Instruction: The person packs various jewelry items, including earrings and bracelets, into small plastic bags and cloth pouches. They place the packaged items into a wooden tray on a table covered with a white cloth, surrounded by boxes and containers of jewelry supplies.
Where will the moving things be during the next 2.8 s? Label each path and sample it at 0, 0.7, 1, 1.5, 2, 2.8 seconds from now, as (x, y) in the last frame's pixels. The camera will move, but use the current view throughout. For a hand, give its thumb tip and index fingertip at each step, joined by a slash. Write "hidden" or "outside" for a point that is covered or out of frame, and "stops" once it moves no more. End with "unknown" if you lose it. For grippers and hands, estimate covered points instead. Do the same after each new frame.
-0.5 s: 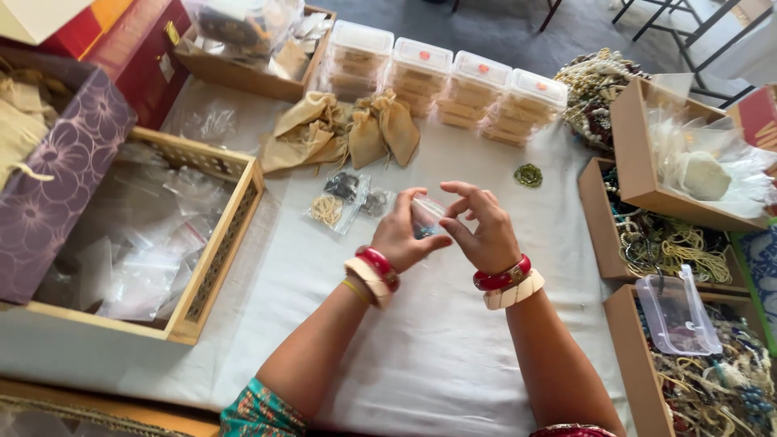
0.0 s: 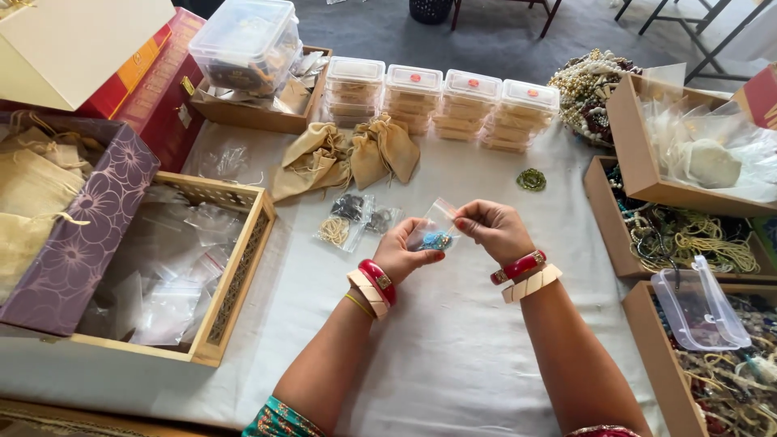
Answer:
small clear zip bag with blue beaded jewelry: (437, 231) (443, 230) (428, 218) (434, 220) (434, 222) (407, 225)
left hand: (443, 253)/(436, 228) (439, 247)/(434, 230) (410, 223)/(396, 208) (434, 242)/(423, 218) (430, 241)/(425, 228) (431, 270)/(413, 215)
right hand: (458, 219)/(456, 220) (471, 206)/(469, 208) (446, 230)/(452, 231) (446, 228)/(447, 216) (452, 219)/(448, 212) (462, 208)/(457, 200)

